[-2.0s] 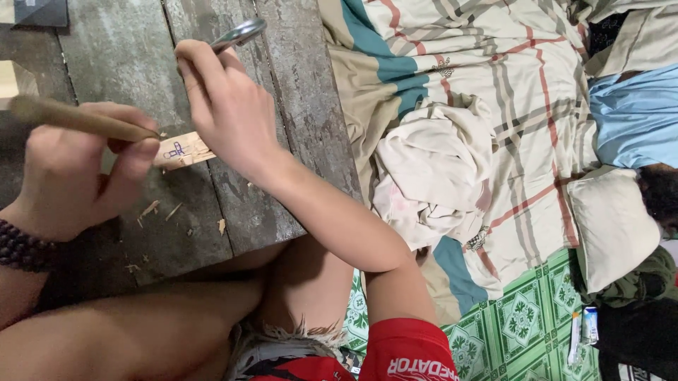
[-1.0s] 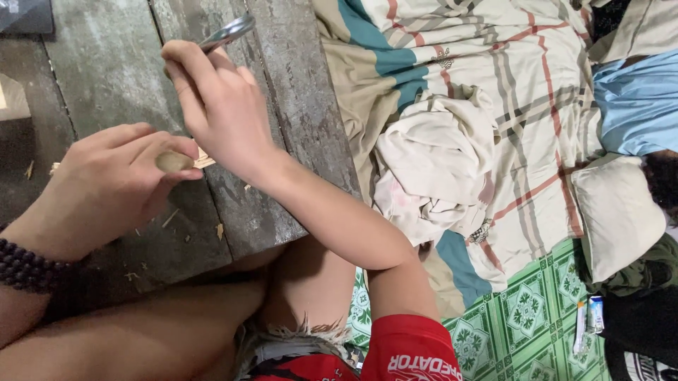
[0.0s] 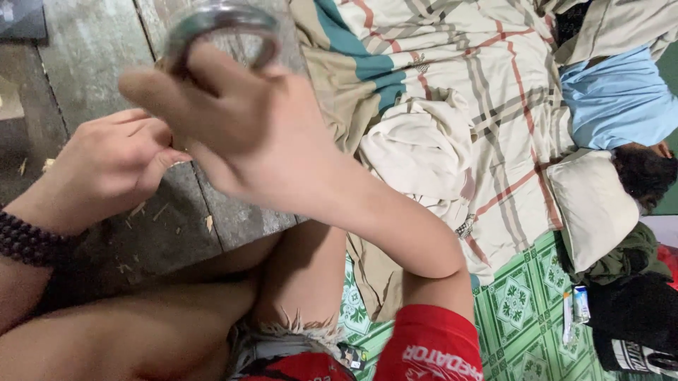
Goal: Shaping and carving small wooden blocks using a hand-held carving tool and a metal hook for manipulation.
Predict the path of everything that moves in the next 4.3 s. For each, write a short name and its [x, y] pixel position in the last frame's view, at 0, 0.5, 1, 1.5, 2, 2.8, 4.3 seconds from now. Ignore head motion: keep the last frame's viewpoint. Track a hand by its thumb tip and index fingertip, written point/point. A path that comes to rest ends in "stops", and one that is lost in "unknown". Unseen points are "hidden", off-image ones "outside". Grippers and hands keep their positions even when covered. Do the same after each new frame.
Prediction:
wooden-handled carving chisel: [178, 140] [176, 124] [168, 121] [32, 155] [24, 125] [99, 111] [98, 143]
brass padlock with steel shackle: [212, 61] [241, 44] [238, 12] [218, 75] [211, 99] [226, 88] [225, 82]
small wooden block with blue drawing: [197, 142] [197, 142] [197, 142] [117, 57] [125, 98] [168, 114] [170, 121]
left hand: [173, 151]/[170, 152] [174, 150]/[169, 150] [165, 152]/[165, 148] [117, 134]/[91, 115] [98, 135]/[104, 123] [153, 129]/[135, 129] [162, 141]/[154, 131]
right hand: [182, 102]/[138, 55] [190, 73]/[158, 45] [193, 51]/[158, 17] [192, 116]/[172, 61] [195, 147]/[174, 122] [195, 128]/[190, 94] [193, 98]/[195, 98]

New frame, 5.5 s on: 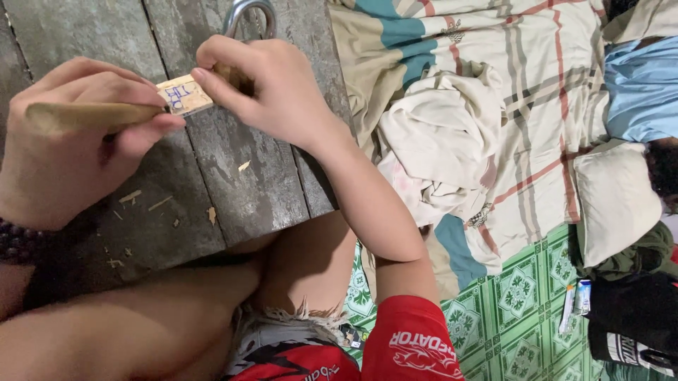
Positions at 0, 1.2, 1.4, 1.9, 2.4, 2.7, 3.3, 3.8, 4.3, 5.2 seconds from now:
wooden-handled carving chisel: [101, 114] [105, 105] [122, 102] [138, 82] [154, 63] [153, 43] [107, 29] [100, 87] [98, 80] [75, 64]
brass padlock with steel shackle: [239, 58] [240, 70] [255, 64] hidden hidden hidden [192, 19] [195, 26] [191, 22] [184, 26]
left hand: [169, 116]/[155, 109] [180, 112]/[154, 106] [181, 110]/[159, 104] [148, 64]/[150, 71] [180, 74]/[147, 91] [188, 96]/[156, 94] [164, 95]/[160, 81] [170, 118]/[162, 90] [164, 101]/[152, 94] [147, 95]/[136, 92]
right hand: [200, 73]/[209, 75] [205, 73]/[216, 75] [187, 43]/[194, 18] [174, 32]/[169, 16] outside outside [166, 4]/outside [163, 10]/[155, 1] [159, 11]/[150, 5] [154, 13]/[151, 9]

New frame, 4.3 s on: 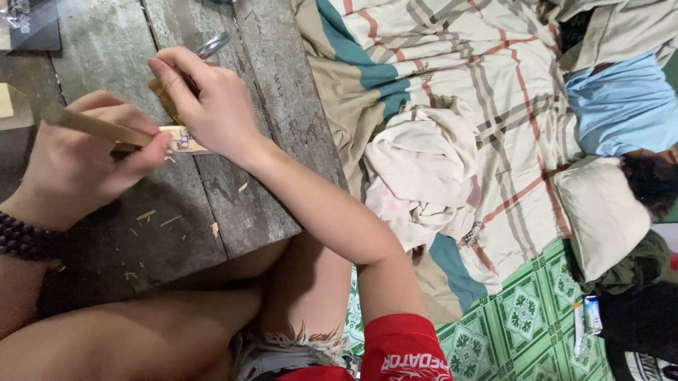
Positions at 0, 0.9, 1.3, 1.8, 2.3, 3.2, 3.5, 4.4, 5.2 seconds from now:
wooden-handled carving chisel: [106, 129] [87, 118] [106, 133] [86, 125] [95, 135] [80, 138] [109, 148] [95, 156] [129, 194]
left hand: [162, 142]/[151, 137] [147, 139]/[137, 137] [160, 145]/[153, 144] [149, 139]/[141, 139] [158, 150]/[149, 147] [146, 151]/[137, 150] [148, 146]/[145, 149] [146, 154]/[140, 154] [152, 180]/[153, 155]

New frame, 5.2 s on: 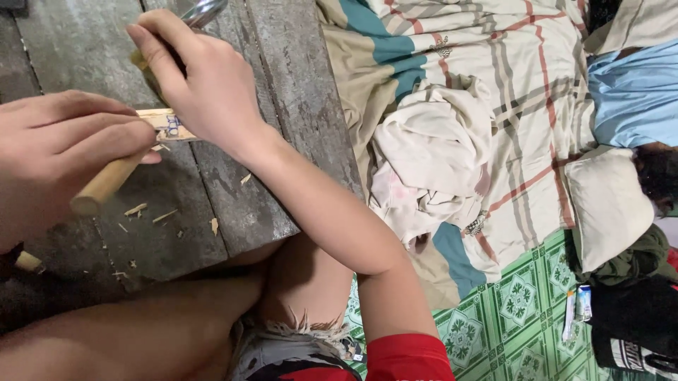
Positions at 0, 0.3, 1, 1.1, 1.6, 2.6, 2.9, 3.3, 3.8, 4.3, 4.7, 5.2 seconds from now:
wooden-handled carving chisel: [114, 176] [74, 113] [68, 87] [76, 93] [53, 91] [129, 123] [117, 117] [130, 123] [5, 84] [62, 105] [97, 117] [82, 104]
brass padlock with steel shackle: [173, 49] [170, 51] [173, 50] [175, 50] [173, 52] [216, 47] [213, 65] [209, 67] [181, 73] [196, 52] [203, 59] [199, 76]
small wooden block with blue drawing: [159, 124] [159, 124] [159, 124] [159, 124] [159, 124] [156, 113] [147, 107] [147, 124] [134, 129] [147, 114] [147, 114] [156, 115]
left hand: [142, 160]/[143, 132] [136, 136]/[122, 131] [134, 139]/[133, 122] [135, 137]/[130, 119] [127, 144]/[122, 130] [115, 130]/[112, 112] [107, 121]/[105, 105] [126, 132]/[109, 128] [76, 75]/[59, 59] [129, 128]/[96, 119] [144, 131]/[120, 115] [134, 127]/[114, 118]
right hand: [142, 40]/[136, 30] [136, 36]/[132, 28] [142, 33]/[140, 33] [142, 32]/[141, 34] [142, 35]/[139, 38] [199, 18]/[189, 11] [186, 23]/[186, 50] [162, 48]/[183, 78] [128, 104]/[156, 95] [151, 49]/[150, 44] [163, 58]/[152, 29] [154, 97]/[153, 70]

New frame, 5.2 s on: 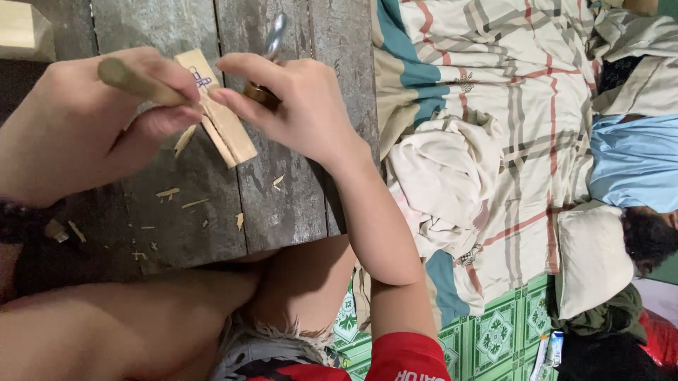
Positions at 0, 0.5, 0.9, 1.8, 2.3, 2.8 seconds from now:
wooden-handled carving chisel: [150, 89] [184, 93] [163, 58] [153, 80] [200, 106] hidden
brass padlock with steel shackle: [264, 80] [264, 79] [268, 74] [274, 76] [324, 62] [277, 50]
small wooden block with blue drawing: [216, 110] [221, 118] [220, 116] [225, 115] [228, 119] hidden
left hand: [193, 118]/[177, 107] [212, 116]/[202, 110] [193, 96]/[187, 82] [192, 94]/[182, 85] [226, 116]/[205, 92] [200, 112]/[195, 114]
right hand: [218, 93]/[224, 68] [220, 98]/[230, 78] [215, 96]/[239, 76] [222, 101]/[252, 83] [256, 30]/[261, 43] [179, 59]/[215, 87]

